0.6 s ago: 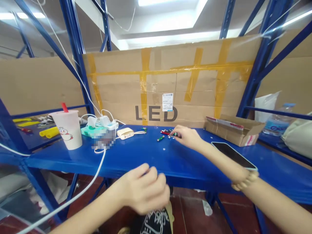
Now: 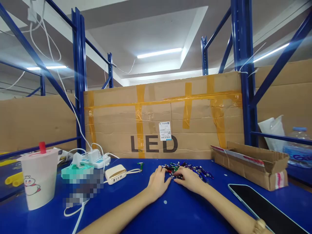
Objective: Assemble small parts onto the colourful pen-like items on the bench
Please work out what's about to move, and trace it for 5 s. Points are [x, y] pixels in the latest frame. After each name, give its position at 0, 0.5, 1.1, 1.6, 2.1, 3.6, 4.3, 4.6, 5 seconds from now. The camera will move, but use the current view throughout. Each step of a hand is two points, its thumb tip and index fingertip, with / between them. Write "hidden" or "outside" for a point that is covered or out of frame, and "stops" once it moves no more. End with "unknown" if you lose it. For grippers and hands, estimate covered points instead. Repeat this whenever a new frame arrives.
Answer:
green metallic pen-like tube: [175, 177] [176, 179] [176, 179] [176, 179] [175, 173] [173, 178] [169, 175] [167, 174] hidden
left hand: [170, 178]/[168, 174] [166, 177]/[166, 176] [174, 181]/[183, 181] [166, 173]/[166, 168] [167, 181]/[167, 183] [167, 181]/[164, 181] [169, 178]/[171, 178] [167, 179]/[169, 177] [158, 170]/[157, 171]
right hand: [176, 179]/[174, 177] [175, 180]/[173, 180] [173, 180]/[175, 182] [175, 183]/[174, 182] [170, 172]/[168, 173] [175, 183]/[176, 182] [169, 174]/[167, 176] [169, 178]/[167, 180] [170, 182]/[166, 174]

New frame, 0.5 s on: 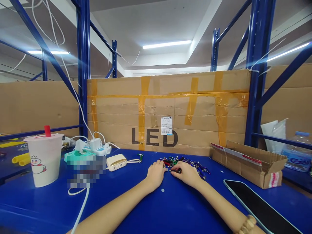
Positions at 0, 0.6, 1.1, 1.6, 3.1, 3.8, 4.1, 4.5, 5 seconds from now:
green metallic pen-like tube: [174, 170] [174, 171] [174, 171] [173, 165] [171, 170] [167, 166] [166, 166] hidden hidden
left hand: [165, 168]/[165, 167] [173, 172]/[181, 173] [166, 165]/[166, 160] [166, 171]/[165, 173] [165, 171]/[163, 171] [168, 168]/[169, 169] [165, 169]/[167, 168] [157, 161]/[157, 162] [163, 165]/[162, 164]
right hand: [173, 171]/[171, 171] [172, 171]/[173, 173] [172, 173]/[172, 173] [169, 163]/[167, 164] [173, 174]/[173, 173] [168, 165]/[166, 166] [168, 168]/[166, 170] [169, 173]/[165, 165] [170, 174]/[165, 175]

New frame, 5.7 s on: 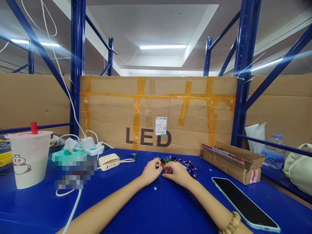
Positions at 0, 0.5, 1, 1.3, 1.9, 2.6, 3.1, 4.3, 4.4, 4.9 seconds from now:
green metallic pen-like tube: hidden hidden hidden hidden hidden hidden [168, 164] [159, 167] [159, 167] [160, 169]
right hand: [163, 175]/[162, 172] [165, 174]/[163, 173] [169, 172]/[162, 168] [170, 171]/[164, 168] [167, 171]/[163, 166] [167, 168]/[163, 165] [166, 167]/[163, 165] [161, 168]/[161, 170] [162, 168]/[161, 170] [162, 169]/[162, 173]

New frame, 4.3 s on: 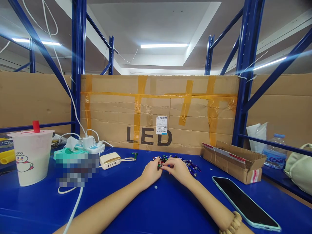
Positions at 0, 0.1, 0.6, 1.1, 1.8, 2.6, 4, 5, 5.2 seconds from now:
left hand: [160, 168]/[161, 166] [160, 168]/[161, 167] [160, 170]/[161, 168] [161, 171]/[164, 167] [160, 166]/[164, 165] [161, 166]/[165, 161] [163, 167]/[167, 164] [165, 167]/[166, 158] [167, 169]/[168, 157]
right hand: [162, 167]/[161, 169] [162, 167]/[162, 169] [163, 168]/[162, 172] [163, 164]/[166, 174] [163, 161]/[165, 170] [162, 159]/[163, 170] [162, 165]/[168, 170] [164, 163]/[166, 168] [164, 163]/[166, 167]

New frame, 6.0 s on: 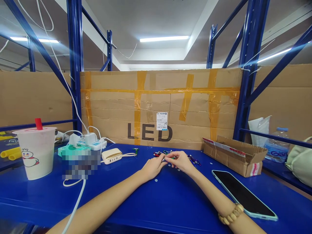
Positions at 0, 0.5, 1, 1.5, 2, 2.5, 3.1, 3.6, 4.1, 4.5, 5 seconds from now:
left hand: [167, 162]/[167, 160] [166, 160]/[168, 162] [167, 160]/[170, 159] [164, 157]/[167, 156] [164, 158]/[167, 159] [166, 160]/[168, 162] [166, 161]/[168, 163] [166, 158]/[167, 159] [166, 159]/[169, 158] [165, 159]/[169, 157] [162, 154]/[165, 153]
right hand: [165, 158]/[165, 159] [168, 159]/[169, 162] [167, 158]/[170, 165] [166, 159]/[167, 159] [167, 160]/[167, 158] [166, 158]/[169, 161] [166, 156]/[171, 162] [167, 156]/[167, 159] [166, 157]/[169, 162] [166, 156]/[169, 163] [167, 151]/[167, 152]

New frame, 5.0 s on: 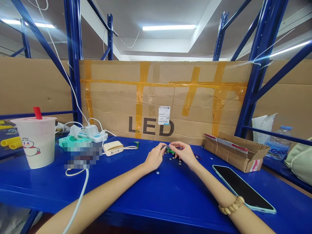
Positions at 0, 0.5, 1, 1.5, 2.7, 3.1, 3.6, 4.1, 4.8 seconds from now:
left hand: [164, 148]/[167, 147] [168, 153]/[171, 149] [167, 155]/[172, 148] [167, 155]/[170, 150] [166, 154]/[170, 152] [167, 153]/[170, 151] [165, 151]/[166, 151] stops
right hand: [169, 145]/[169, 146] [170, 151]/[172, 153] [168, 152]/[173, 157] [168, 153]/[170, 157] [169, 151]/[169, 155] [170, 148]/[170, 154] [174, 145]/[170, 150] [177, 144]/[172, 149] [177, 153]/[178, 156]

